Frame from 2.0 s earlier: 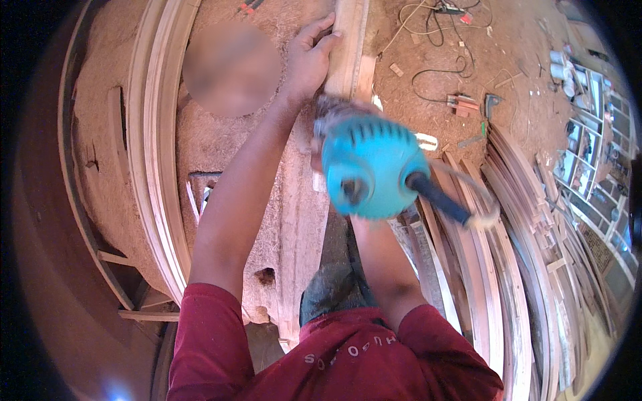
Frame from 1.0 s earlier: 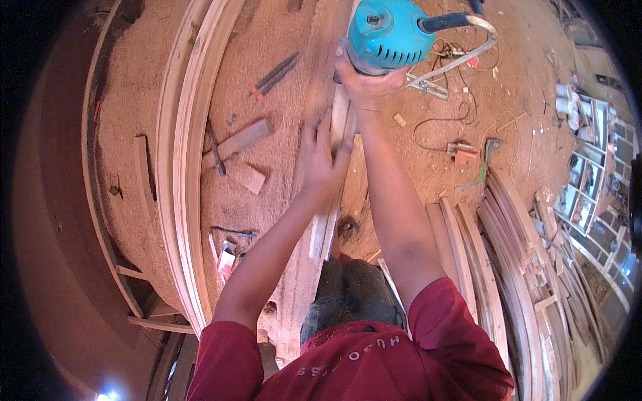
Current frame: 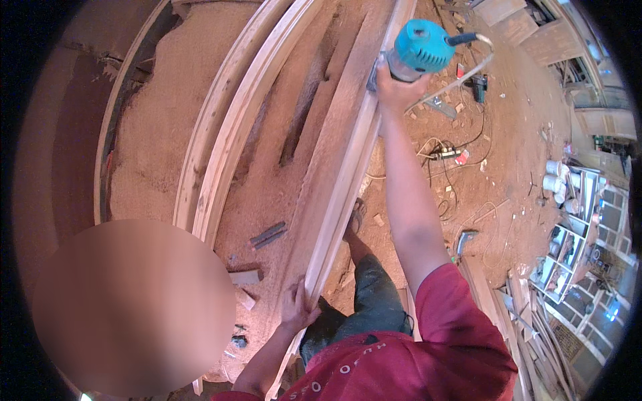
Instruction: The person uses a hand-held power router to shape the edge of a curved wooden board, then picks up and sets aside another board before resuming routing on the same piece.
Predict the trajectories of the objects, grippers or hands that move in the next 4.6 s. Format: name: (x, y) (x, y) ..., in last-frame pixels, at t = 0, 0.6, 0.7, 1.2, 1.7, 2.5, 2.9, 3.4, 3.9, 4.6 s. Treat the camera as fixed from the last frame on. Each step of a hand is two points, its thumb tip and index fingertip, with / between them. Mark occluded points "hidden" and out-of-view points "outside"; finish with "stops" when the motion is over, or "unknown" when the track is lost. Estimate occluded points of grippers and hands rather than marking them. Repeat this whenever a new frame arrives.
teal hand-held power router: (414, 53) (445, 2) (500, 49) (548, 251) (545, 240) (556, 136) (554, 132) (561, 151) (551, 117) (505, 134)
long grooved wooden board: (356, 150) (349, 88) (370, 74) outside (406, 4) (502, 133) (530, 237) outside outside outside
left hand: (318, 309)/(301, 281) (314, 304)/(288, 280) (320, 280)/(287, 259) (417, 24)/(389, 0) (419, 21)/(397, 13) (509, 191)/(489, 181) (530, 255)/(512, 265) outside outside outside
right hand: (376, 59)/(418, 56) (434, 3)/(450, 8) (477, 38)/(477, 40) (551, 229)/(541, 222) (552, 228)/(541, 214) (564, 131)/(550, 122) (555, 120)/(541, 111) (565, 137)/(556, 136) (533, 119)/(516, 124) (505, 131)/(480, 138)

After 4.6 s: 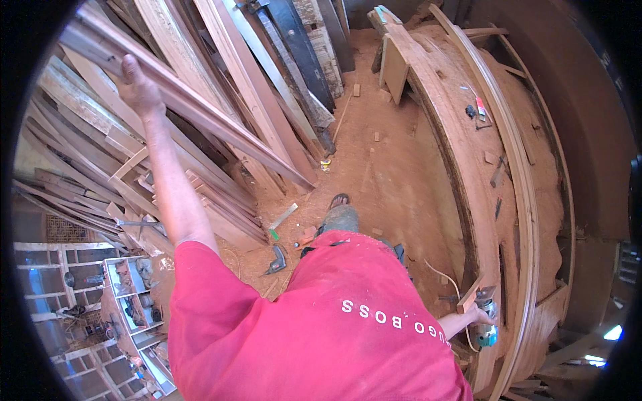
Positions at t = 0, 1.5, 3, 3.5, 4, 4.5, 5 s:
teal hand-held power router: (487, 323) hidden (382, 377) (362, 360) (356, 349) (382, 344) (361, 321)
long grooved wooden board: (160, 85) (208, 21) hidden hidden hidden hidden hidden
long grooved wooden board: (524, 165) (524, 165) (492, 206) (486, 223) (490, 212) (489, 219) (477, 232)
left hand: (129, 55)/(132, 53) (225, 33)/(203, 40) (528, 212)/(530, 207) (526, 232)/(533, 227) (523, 222)/(524, 224) (531, 233)/(532, 235) (512, 242)/(512, 241)
right hand: (502, 316)/(499, 307) (499, 233)/(493, 228) (396, 399)/(390, 392) (369, 381)/(353, 386) (359, 374)/(349, 376) (387, 362)/(377, 363) (362, 337)/(357, 338)

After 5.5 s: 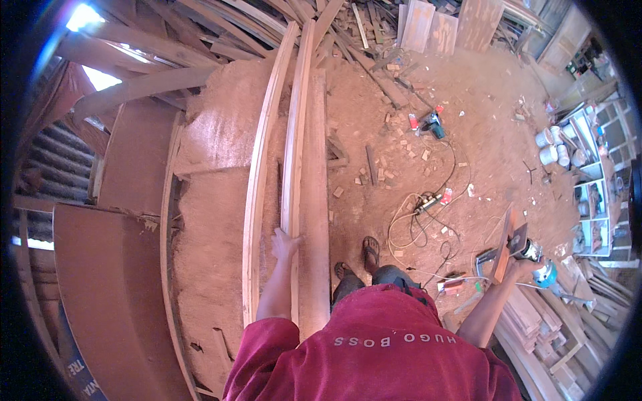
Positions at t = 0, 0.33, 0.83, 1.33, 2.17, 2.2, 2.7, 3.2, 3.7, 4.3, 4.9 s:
teal hand-held power router: (537, 265) (541, 256) (536, 237) (437, 206) (328, 219) (329, 220) (329, 236) (332, 185) (316, 137) (312, 99) (308, 79)
long grooved wooden board: (290, 221) (293, 228) (304, 241) (309, 240) (316, 214) (317, 214) (331, 208) (330, 226) (327, 213) (332, 203) (337, 202)
left hand: (302, 236)/(280, 230) (302, 243)/(285, 242) (317, 257)/(302, 251) (330, 281)/(315, 273) (318, 287)/(316, 274) (318, 286)/(316, 274) (321, 290)/(319, 278) (328, 294)/(318, 279) (335, 298)/(316, 275) (336, 300)/(316, 280) (338, 306)/(317, 285)
right hand: (544, 255)/(535, 243) (546, 244)/(537, 232) (538, 228)/(528, 218) (413, 208)/(438, 202) (304, 232)/(324, 214) (305, 234)/(324, 215) (307, 231)/(326, 211) (306, 191)/(319, 177) (298, 150)/(318, 135) (295, 114)/(316, 98) (294, 79)/(311, 67)

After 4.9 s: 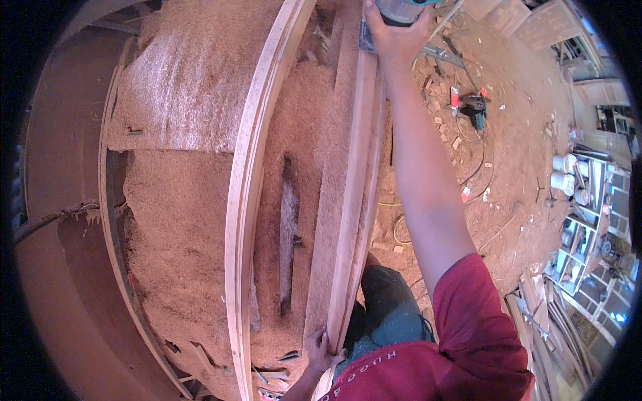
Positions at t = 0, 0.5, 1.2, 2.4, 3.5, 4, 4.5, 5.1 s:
teal hand-held power router: (399, 12) outside (401, 147) outside outside outside outside (434, 86)
long grooved wooden board: (356, 206) (359, 199) (354, 224) (362, 194) (370, 190) (375, 193) (372, 203) (367, 175)
left hand: (346, 351)/(325, 332) (347, 352)/(324, 331) (363, 281)/(335, 244) (361, 312)/(334, 283) (358, 314)/(331, 294) (358, 309)/(334, 291) (355, 316)/(334, 299) (362, 261)/(341, 233)
right hand: outside outside (359, 164)/(394, 140) outside outside outside outside (376, 101)/(398, 74)

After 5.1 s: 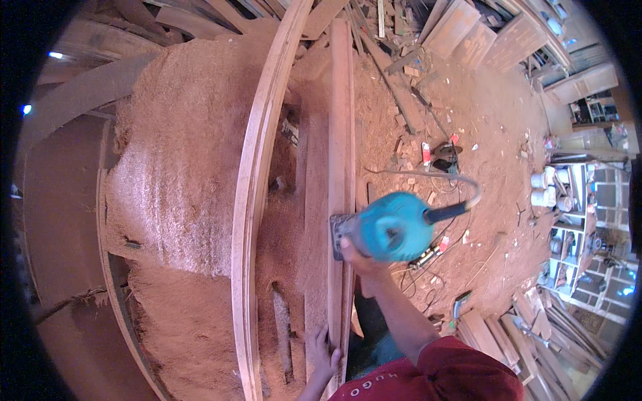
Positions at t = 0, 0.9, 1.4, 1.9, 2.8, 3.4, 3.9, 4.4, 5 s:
teal hand-held power router: (389, 229) (382, 163) (381, 90) (364, 68) (334, 48) (334, 31) (336, 22) (432, 77) (364, 350)
long grooved wooden board: (341, 281) (341, 292) (344, 282) (345, 281) (347, 272) (349, 267) (346, 265) (344, 263) (337, 303)
left hand: (342, 351)/(324, 328) (355, 347)/(326, 325) (354, 349)/(327, 327) (355, 350)/(328, 329) (356, 353)/(329, 333) (355, 358)/(329, 339) (353, 357)/(325, 338) (356, 351)/(328, 332) (342, 400)/(324, 383)
right hand: (338, 252)/(357, 221) (324, 178)/(372, 155) (330, 109)/(380, 92) (332, 68)/(377, 52) (334, 15)/(369, 8) outside outside (402, 83)/(434, 77) (352, 350)/(341, 338)

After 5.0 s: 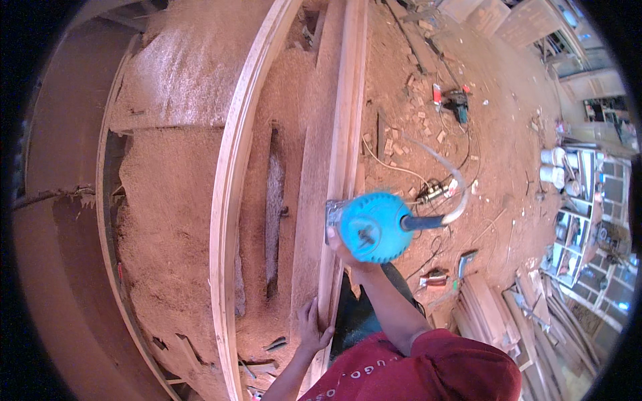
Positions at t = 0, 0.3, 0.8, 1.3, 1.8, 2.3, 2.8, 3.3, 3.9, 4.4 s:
teal hand-held power router: (371, 227) (352, 284) (363, 227) (377, 112) (379, 27) (351, 20) (359, 271) (334, 353) (353, 271) (361, 208)
long grooved wooden board: (340, 185) (338, 208) (342, 174) (339, 206) (342, 199) (339, 199) (335, 228) (332, 232) (337, 210) (333, 224)
left hand: (335, 326)/(314, 299) (326, 328)/(315, 302) (332, 326)/(314, 301) (336, 326)/(315, 302) (338, 328)/(316, 304) (333, 328)/(314, 306) (316, 342)/(309, 319) (325, 372)/(312, 351) stops
right hand: (356, 224)/(342, 209) (349, 267)/(343, 250) (361, 215)/(355, 192) (335, 123)/(375, 104) (341, 34)/(384, 27) outside (320, 289)/(353, 266) (323, 339)/(329, 325) (359, 260)/(344, 248) (318, 227)/(371, 201)

